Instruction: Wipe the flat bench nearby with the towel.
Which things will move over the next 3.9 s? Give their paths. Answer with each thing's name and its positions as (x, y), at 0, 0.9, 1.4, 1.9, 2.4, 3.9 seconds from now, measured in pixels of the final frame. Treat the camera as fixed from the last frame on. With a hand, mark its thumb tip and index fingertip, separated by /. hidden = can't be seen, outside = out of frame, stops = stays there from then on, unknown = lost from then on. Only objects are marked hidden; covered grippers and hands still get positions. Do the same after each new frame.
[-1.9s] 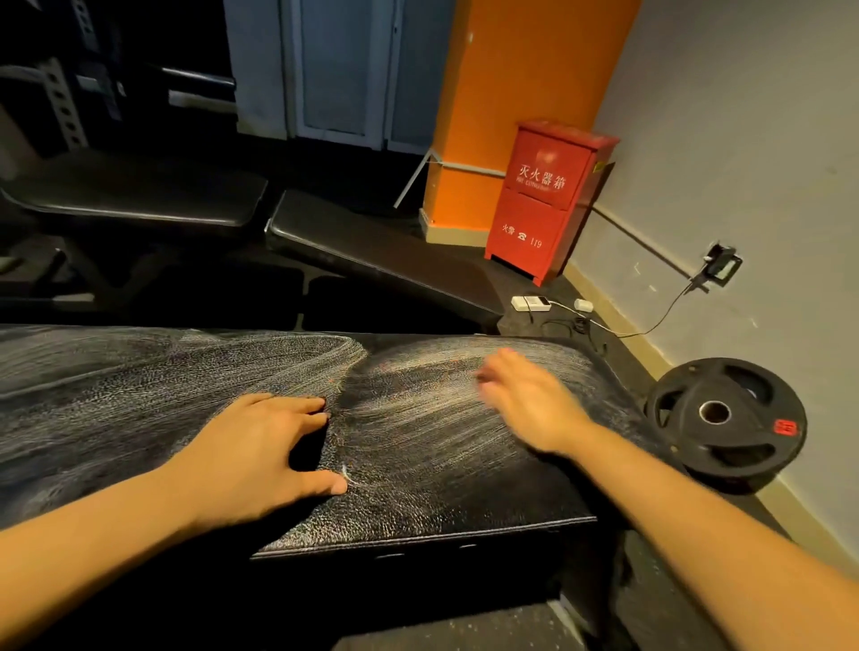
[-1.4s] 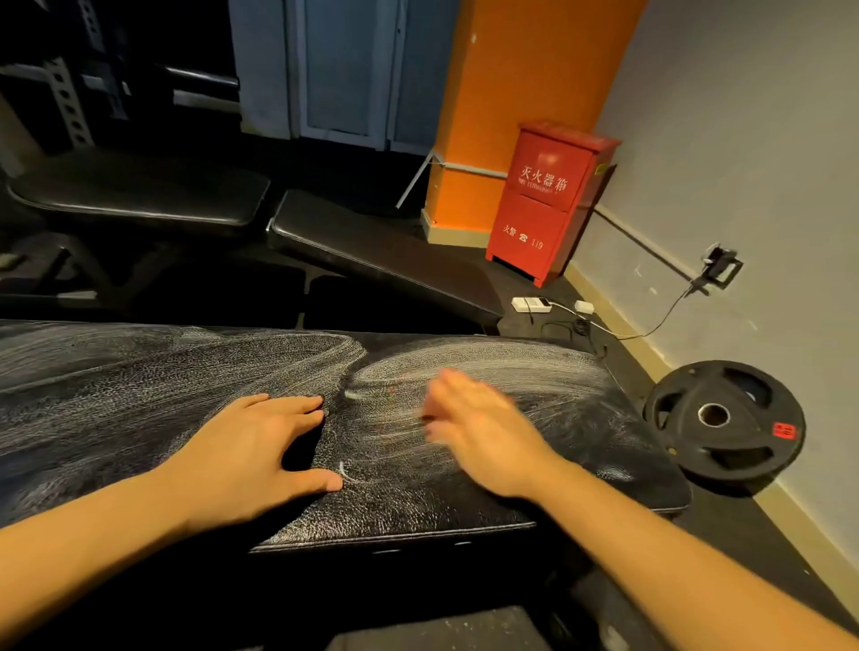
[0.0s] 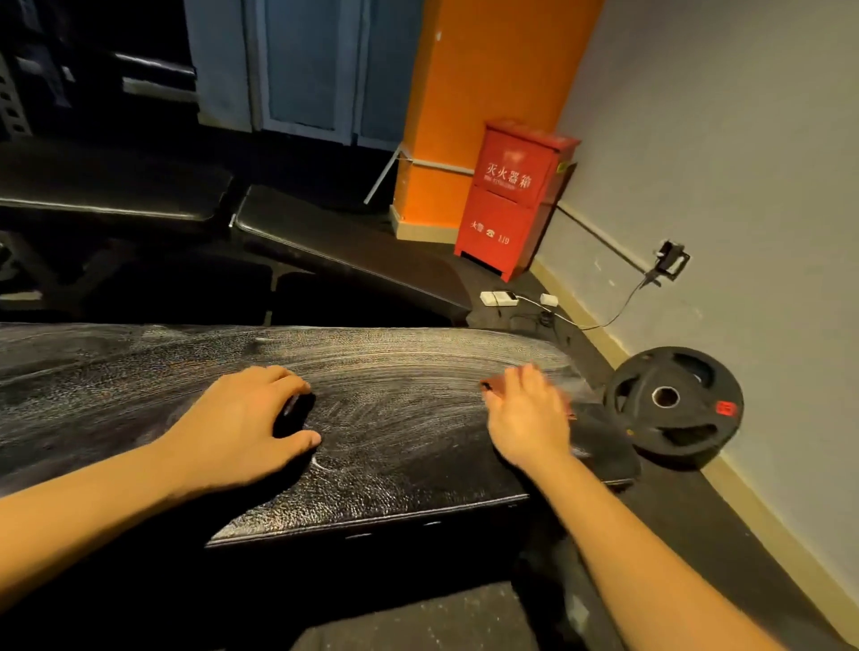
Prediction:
reddish-brown towel: (526, 393) (584, 460) (500, 442) (452, 419) (467, 397) (321, 388)
left hand: (324, 429)/(312, 388) (366, 470)/(356, 424) (312, 531)/(332, 424) (207, 561)/(239, 416) (176, 557)/(186, 408) (115, 562)/(100, 416)
right hand: (492, 388)/(515, 371) (559, 457)/(569, 452) (457, 441)/(481, 408) (409, 423)/(429, 399) (434, 396)/(454, 380) (343, 413)/(311, 392)

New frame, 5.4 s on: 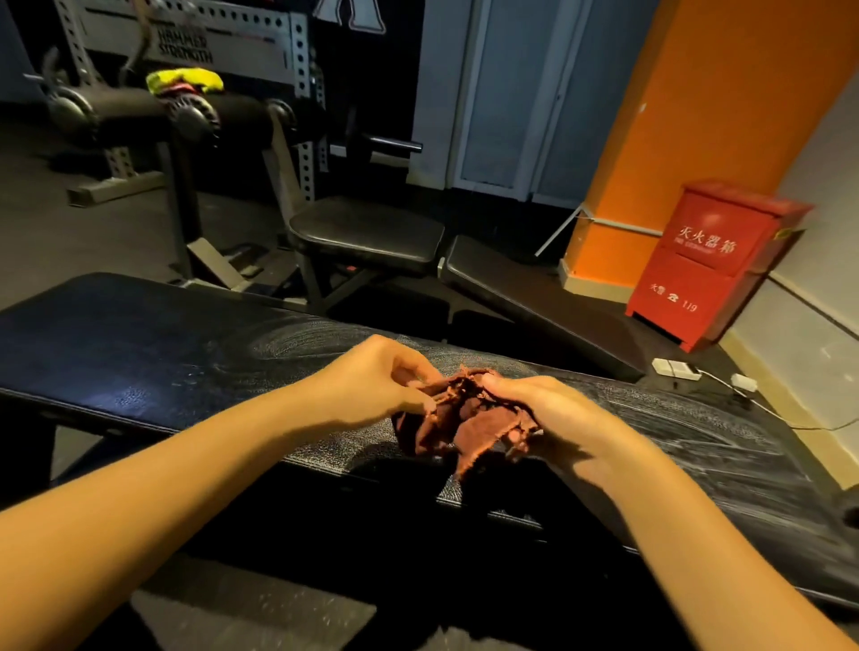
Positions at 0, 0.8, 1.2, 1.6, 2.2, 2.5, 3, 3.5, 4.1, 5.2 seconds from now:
reddish-brown towel: (467, 420) (408, 436) (415, 376) (341, 380) (320, 327) (347, 334) (489, 379) (762, 453) (807, 500) (746, 426)
left hand: (431, 407)/(442, 398) (287, 394)/(288, 377) (261, 394)/(259, 386) (252, 440)/(243, 369) (246, 444)/(220, 380) (271, 427)/(245, 368) (397, 421)/(383, 374) (529, 450)/(502, 406) (540, 466)/(525, 407) (538, 449)/(521, 403)
right hand: (477, 377)/(469, 414) (342, 444)/(363, 396) (357, 375)/(375, 350) (284, 396)/(281, 368) (267, 333)/(257, 327) (293, 331)/(292, 313) (436, 371)/(444, 352) (718, 425)/(721, 408) (800, 505)/(800, 487) (738, 424)/(745, 412)

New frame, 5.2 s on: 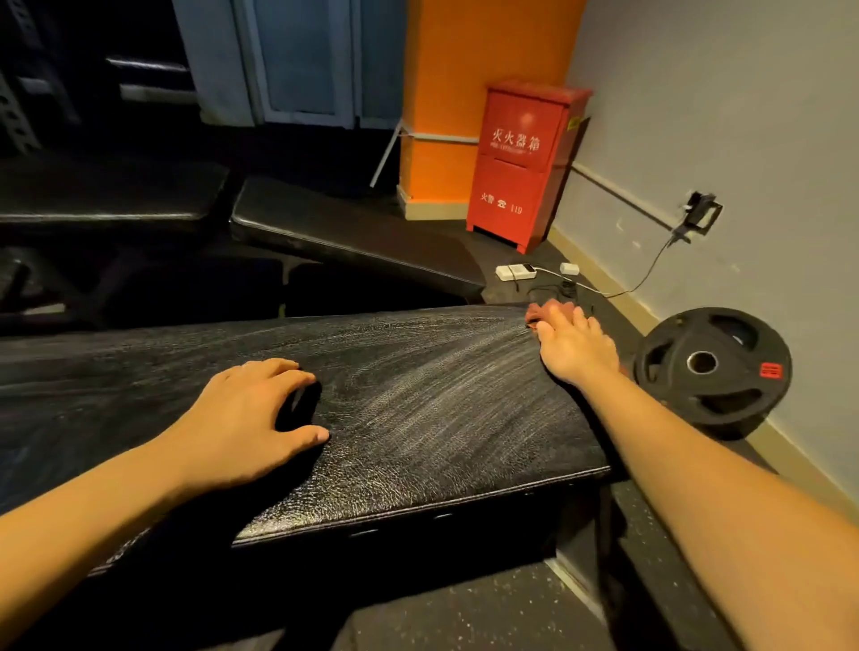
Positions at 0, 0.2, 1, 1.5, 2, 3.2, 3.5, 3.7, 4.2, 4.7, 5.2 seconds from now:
reddish-brown towel: (553, 318) (383, 362) (389, 364) (291, 442) (324, 480) (270, 505) (255, 485) (245, 476) (231, 348) (283, 449) (169, 427)
left hand: (334, 426)/(317, 372) (285, 395)/(276, 353) (169, 405)/(169, 377) (152, 407)/(151, 383) (185, 444)/(200, 400) (258, 415)/(249, 436) (261, 439)/(242, 445) (219, 417)/(233, 418) (77, 282)/(69, 285) (101, 479)/(123, 465) (0, 472)/outside
right hand: (545, 319)/(552, 304) (335, 381)/(323, 353) (343, 392)/(323, 358) (251, 492)/(221, 451) (278, 538)/(255, 487) (287, 440)/(242, 413) (261, 392)/(244, 405) (268, 387)/(251, 394) (333, 249)/(301, 264) (196, 488)/(239, 409) (63, 491)/(104, 421)

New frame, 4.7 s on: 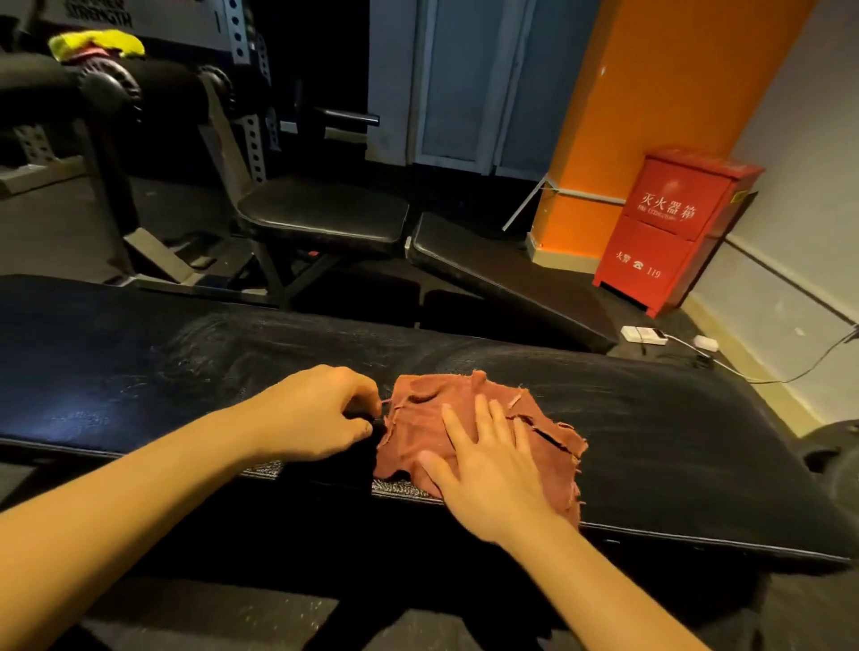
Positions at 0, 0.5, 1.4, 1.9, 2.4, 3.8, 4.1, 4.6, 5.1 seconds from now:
reddish-brown towel: (481, 440) (398, 400) (224, 344) (234, 318) (449, 346) (657, 478) (667, 420) (557, 416) (565, 378)
left hand: (371, 424)/(382, 418) (301, 401)/(294, 396) (209, 428)/(168, 386) (223, 399)/(181, 378) (398, 374)/(391, 352) (575, 415)/(559, 388) (557, 457)/(533, 412) (505, 460)/(481, 419) (475, 445)/(447, 406)
right hand: (420, 451)/(444, 400) (338, 426)/(349, 384) (197, 378)/(182, 363) (193, 341)/(204, 312) (403, 351)/(418, 322) (639, 504)/(612, 449) (609, 418)/(615, 383) (540, 445)/(504, 417) (560, 399)/(533, 372)

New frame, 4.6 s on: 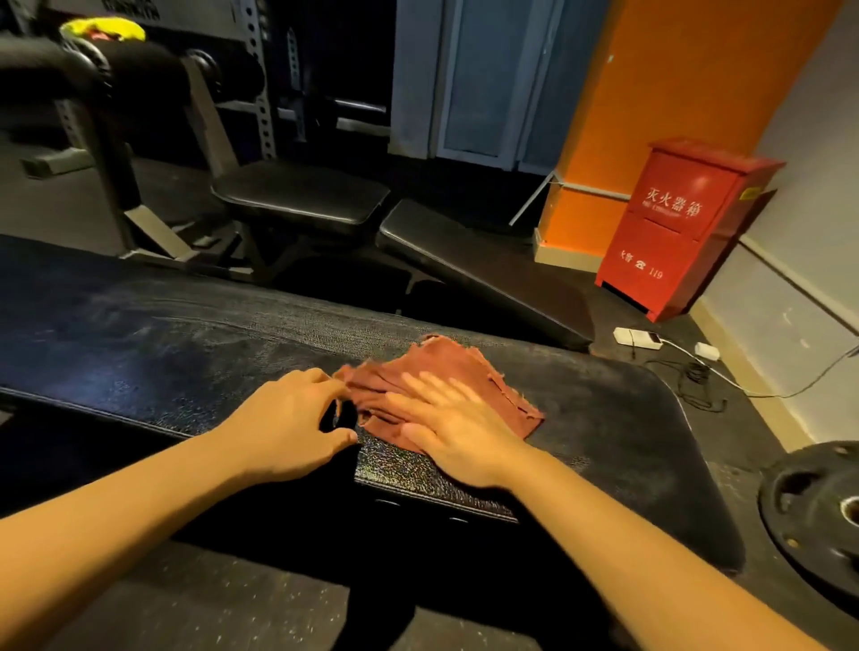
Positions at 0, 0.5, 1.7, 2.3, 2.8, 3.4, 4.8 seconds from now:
reddish-brown towel: (436, 392) (462, 357) (376, 306) (306, 298) (197, 319) (595, 445) (399, 512)
left hand: (362, 427)/(358, 388) (336, 410)/(328, 373) (329, 360)/(328, 337) (229, 365)/(221, 338) (183, 377)/(135, 365) (401, 486)/(390, 412) (362, 447)/(369, 447)
right hand: (406, 418)/(387, 390) (453, 378)/(432, 349) (392, 321)/(383, 309) (294, 294)/(293, 285) (150, 347)/(129, 326) (532, 427)/(539, 396) (501, 476)/(476, 472)

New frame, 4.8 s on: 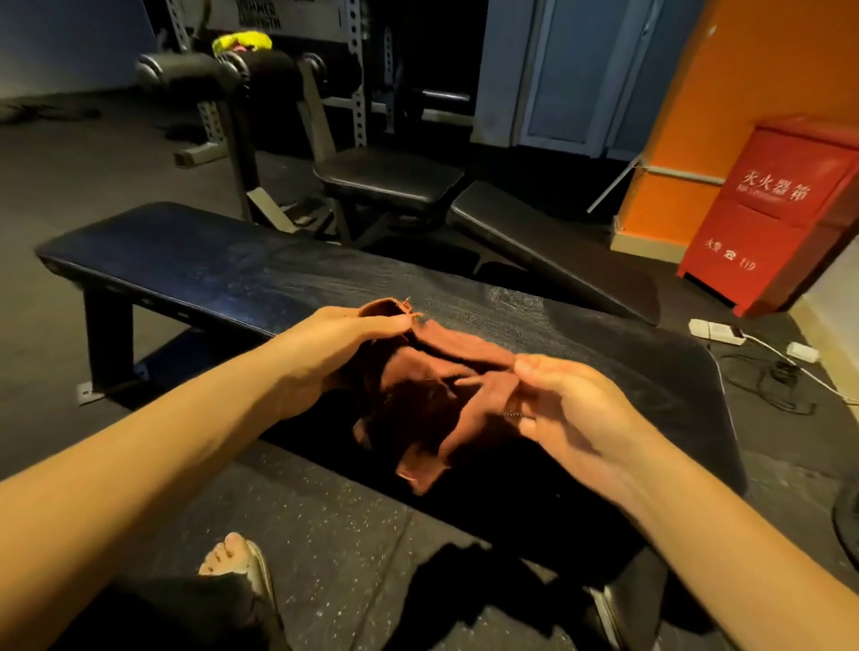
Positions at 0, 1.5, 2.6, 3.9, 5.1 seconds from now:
reddish-brown towel: (432, 387) (449, 458) (504, 427) (469, 306) (420, 267)
left hand: (409, 336)/(415, 342) (439, 399)/(446, 418) (504, 434)/(499, 433) (444, 350)/(426, 317) (410, 350)/(394, 319)
right hand: (510, 371)/(492, 368) (452, 435)/(467, 445) (500, 414)/(509, 414) (468, 315)/(465, 315) (428, 268)/(426, 267)

